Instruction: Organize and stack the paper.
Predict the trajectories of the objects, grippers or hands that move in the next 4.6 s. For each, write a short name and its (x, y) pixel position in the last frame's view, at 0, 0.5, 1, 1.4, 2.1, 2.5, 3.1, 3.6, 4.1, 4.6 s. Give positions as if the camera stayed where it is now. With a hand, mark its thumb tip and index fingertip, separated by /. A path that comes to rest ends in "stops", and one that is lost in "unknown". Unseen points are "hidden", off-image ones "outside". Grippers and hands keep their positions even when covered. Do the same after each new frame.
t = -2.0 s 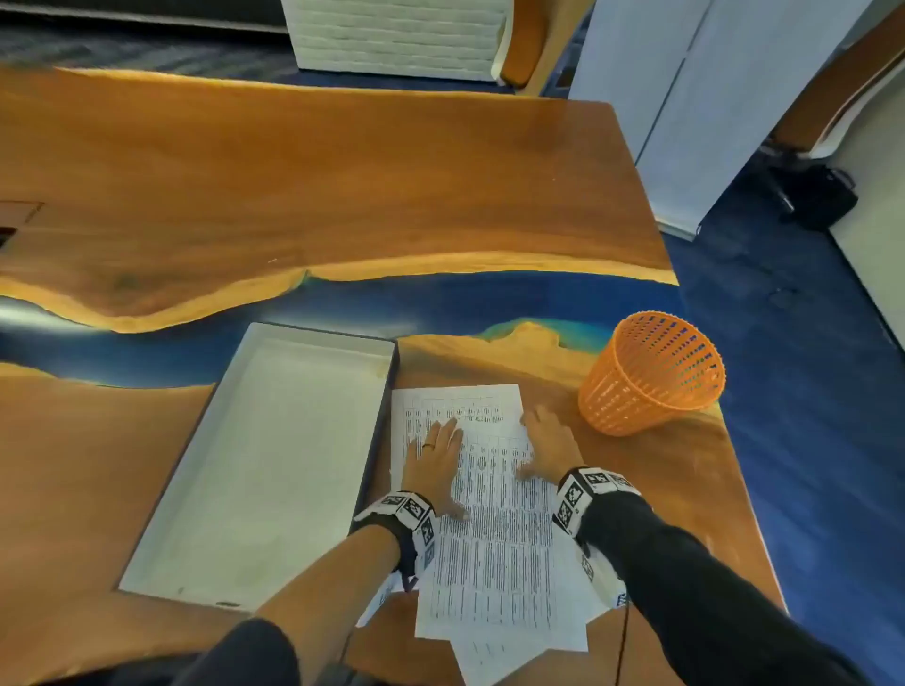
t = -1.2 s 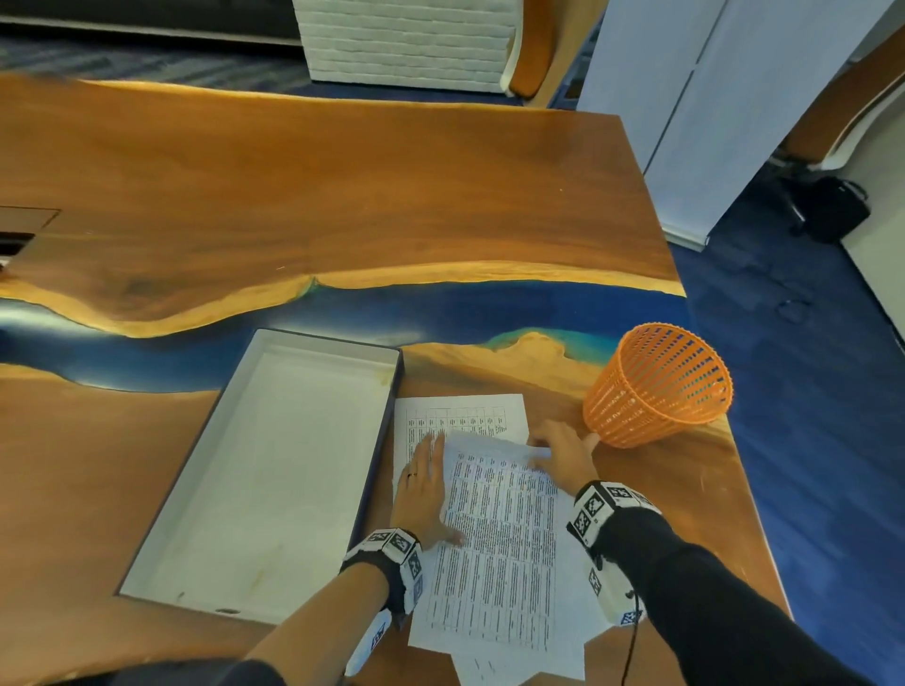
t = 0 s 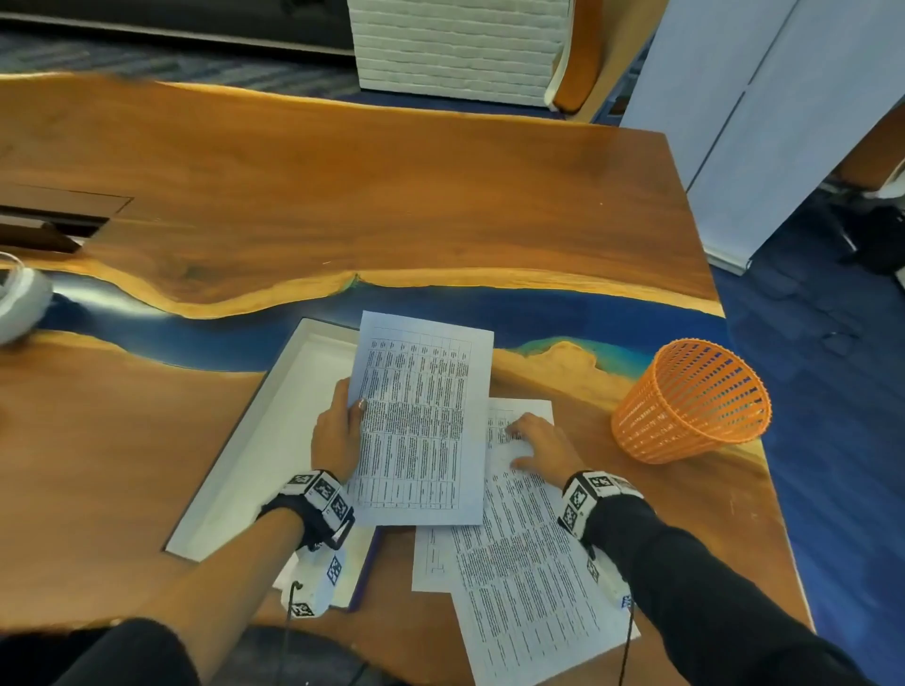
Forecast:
printed paper sheet: (420, 420) (431, 428) (452, 444) (449, 452) (443, 454) (428, 444) (414, 424) (412, 335) hidden hidden
printed paper sheet: (526, 573) (524, 580) (523, 600) (523, 600) (523, 600) (521, 582) (549, 571) (457, 439) (454, 417) (476, 385)
left hand: (364, 399)/(362, 384) (378, 400)/(370, 370) (405, 403)/(379, 362) (400, 398)/(414, 416) (396, 389)/(396, 428) (365, 403)/(359, 376) (354, 406)/(366, 393) (405, 394)/(412, 383) (439, 395)/(436, 378) (448, 365)/(444, 346)
right hand: (511, 463)/(507, 431) (507, 482)/(503, 442) (528, 378)/(508, 392) (510, 385)/(497, 390) (513, 394)/(497, 398) (490, 505)/(487, 434) (519, 489)/(521, 464) (486, 365)/(490, 340) (478, 340)/(485, 328) (507, 355)/(492, 368)

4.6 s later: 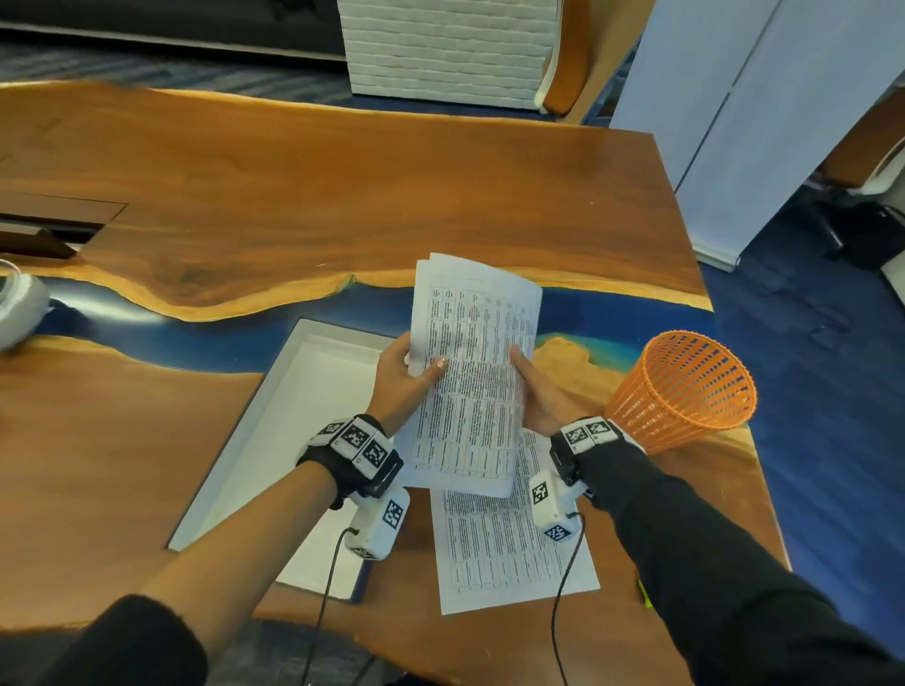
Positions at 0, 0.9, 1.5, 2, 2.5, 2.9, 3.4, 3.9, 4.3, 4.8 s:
printed paper sheet: (471, 376) (508, 364) (411, 385) (397, 381) (392, 373) hidden hidden hidden hidden hidden
printed paper sheet: (506, 530) (506, 530) (506, 530) (493, 496) (544, 501) (447, 394) (454, 403) (468, 363) (524, 325) (533, 353)
left hand: (443, 360)/(439, 341) (459, 371)/(445, 346) (373, 378)/(371, 360) (356, 381)/(354, 362) (351, 372)/(348, 353) (424, 378)/(429, 379) (423, 370)/(438, 369) (421, 353)/(418, 333) (455, 316)/(446, 297) (447, 351)/(447, 343)
right hand: (501, 349)/(487, 363) (555, 381)/(556, 360) (492, 440)/(498, 397) (492, 445)/(486, 407) (523, 426)/(531, 421) (467, 316)/(469, 321) (471, 320)/(479, 313) (548, 326)/(562, 304) (557, 331)/(567, 314) (563, 377)/(566, 357)

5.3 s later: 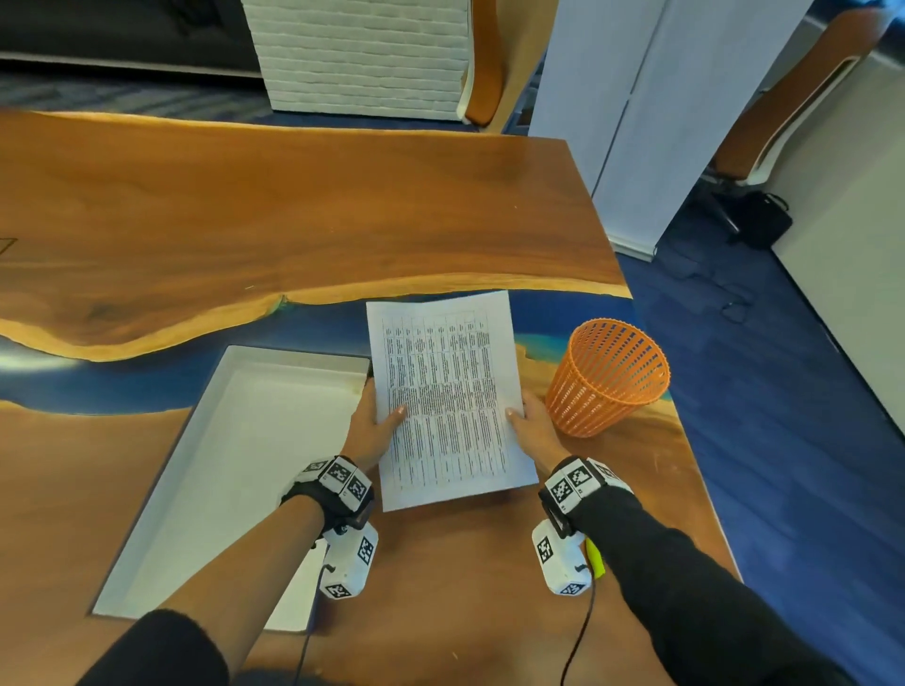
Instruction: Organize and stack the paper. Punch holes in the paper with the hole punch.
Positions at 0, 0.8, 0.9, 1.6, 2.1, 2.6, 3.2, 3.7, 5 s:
printed paper sheet: (447, 399) (469, 486) (464, 483) (405, 360) (424, 365) (439, 373) (447, 374) (455, 379) (444, 372)
green-handled hole punch: (595, 559) (601, 530) (599, 533) (437, 549) (404, 558) (411, 552) (419, 533) (426, 526) (425, 521)
left hand: (406, 406)/(393, 375) (431, 490)/(419, 455) (427, 487)/(416, 454) (369, 375)/(352, 347) (387, 377)/(370, 351) (404, 383)/(385, 354) (412, 385)/(392, 355) (422, 391)/(400, 359) (410, 385)/(391, 356)
right hand: (508, 410)/(501, 394) (580, 539)/(625, 534) (579, 546)/(619, 532) (439, 529)/(439, 525) (416, 535)/(416, 531) (422, 531)/(426, 535) (432, 532)/(431, 533) (428, 537)/(428, 535) (429, 523)/(428, 469)

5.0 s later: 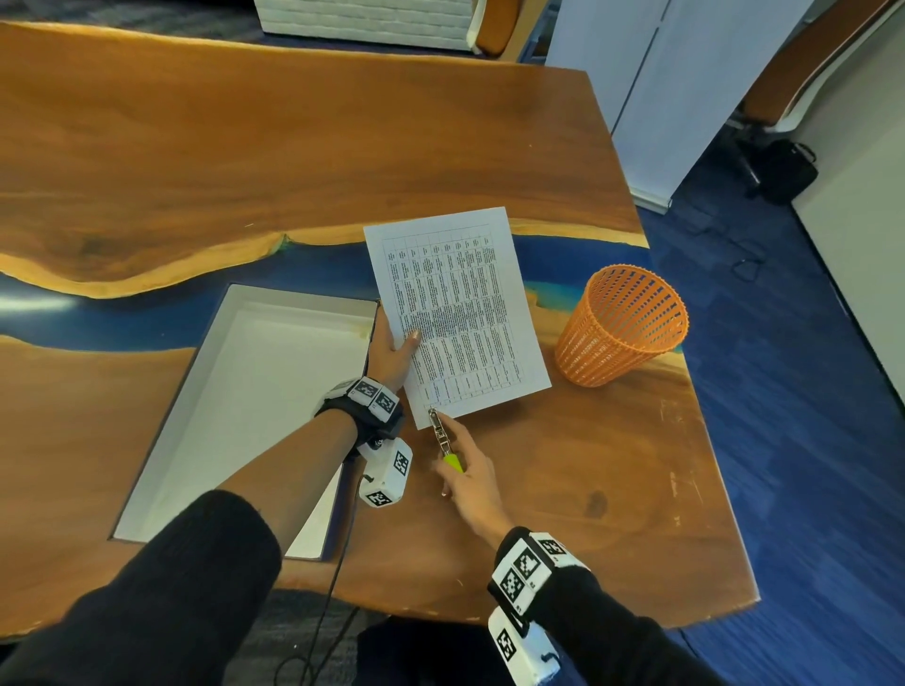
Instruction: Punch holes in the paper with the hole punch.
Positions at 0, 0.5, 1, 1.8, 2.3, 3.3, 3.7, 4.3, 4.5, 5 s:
printed paper sheet: (455, 315) (444, 312) (447, 314) (446, 314) (447, 315) (451, 317) (444, 315) stops
green-handled hole punch: (448, 453) (449, 449) (455, 449) (479, 444) (477, 447) (481, 446) (481, 442) (487, 440) (499, 438) (509, 442)
right hand: (438, 463)/(438, 411) (440, 458)/(435, 406) (441, 445)/(443, 402) (464, 446)/(465, 451) (464, 453)/(471, 454) (472, 456)/(478, 456) (468, 445)/(477, 395) (477, 445)/(477, 400) (487, 443)/(495, 420) (497, 443)/(501, 449)

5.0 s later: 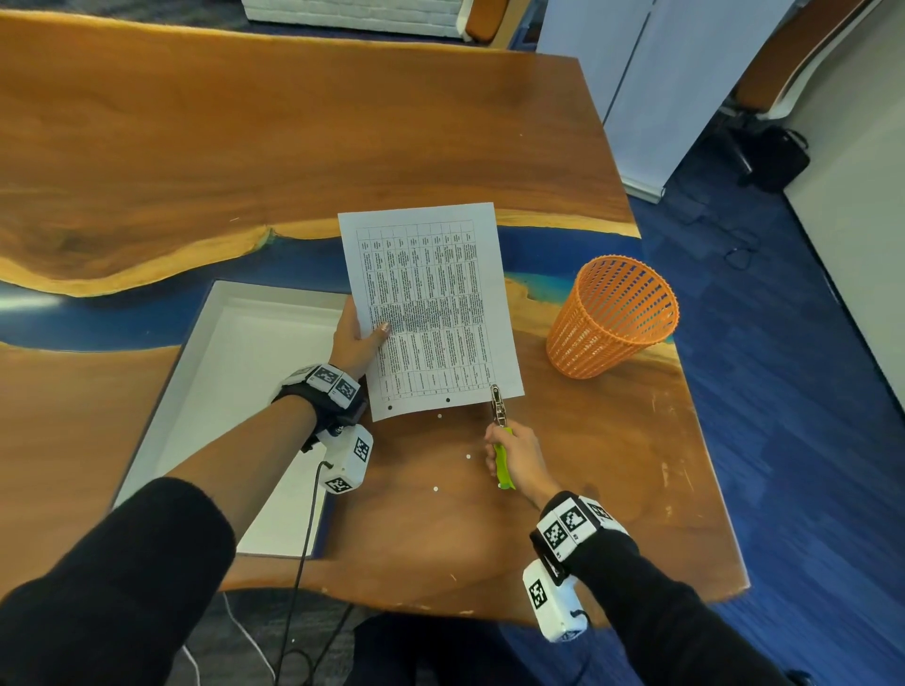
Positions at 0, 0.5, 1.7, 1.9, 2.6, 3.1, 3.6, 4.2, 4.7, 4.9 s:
printed paper sheet: (430, 310) (433, 313) (434, 308) (432, 308) (424, 303) (418, 311) (419, 319) (467, 305) (465, 336) (460, 326)
green-handled hole punch: (501, 436) (502, 436) (506, 425) (507, 424) (525, 424) (562, 407) (580, 400) (593, 415) stops
left hand: (393, 323)/(375, 294) (396, 324)/(378, 295) (398, 320)/(381, 292) (397, 320)/(379, 291) (387, 313)/(369, 284) (380, 320)/(364, 290) (379, 327)/(363, 294) (406, 315)/(397, 289) (414, 357)/(408, 323) (391, 331)/(380, 305)
right hand: (489, 436)/(493, 443) (491, 442)/(501, 444) (494, 429)/(514, 389) (496, 428)/(500, 381) (517, 435)/(520, 385) (555, 414)/(567, 396) (574, 399)/(575, 385) (528, 303)/(534, 285) (528, 359)/(527, 336) (525, 336)/(542, 308)

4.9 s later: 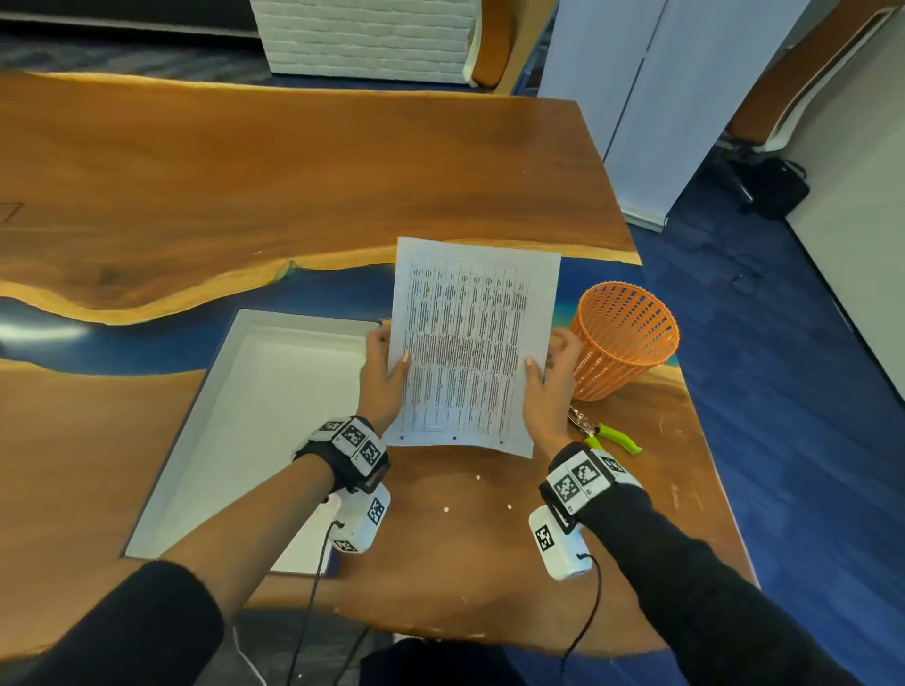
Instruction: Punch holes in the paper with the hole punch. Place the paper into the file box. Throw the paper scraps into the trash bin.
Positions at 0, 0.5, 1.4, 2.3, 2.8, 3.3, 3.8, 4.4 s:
printed paper sheet: (470, 348) (319, 405) (267, 444) (278, 446) stops
tiny white paper scrap: hidden (601, 499) (601, 499) (601, 499) (604, 499) (603, 501) (603, 500) (632, 359)
left hand: (404, 354)/(394, 330) (246, 396)/(249, 384) (327, 401)/(324, 376) (479, 559)/(498, 462) (478, 559)/(501, 462) (479, 558)/(500, 464) (478, 558)/(502, 465) (490, 543)/(519, 448)
right hand: (531, 358)/(547, 331) (380, 402)/(371, 391) (414, 411)/(406, 407) (610, 505)/(609, 501) (604, 498)/(602, 500) (604, 500)/(603, 502) (604, 498)/(601, 502) (634, 355)/(634, 357)

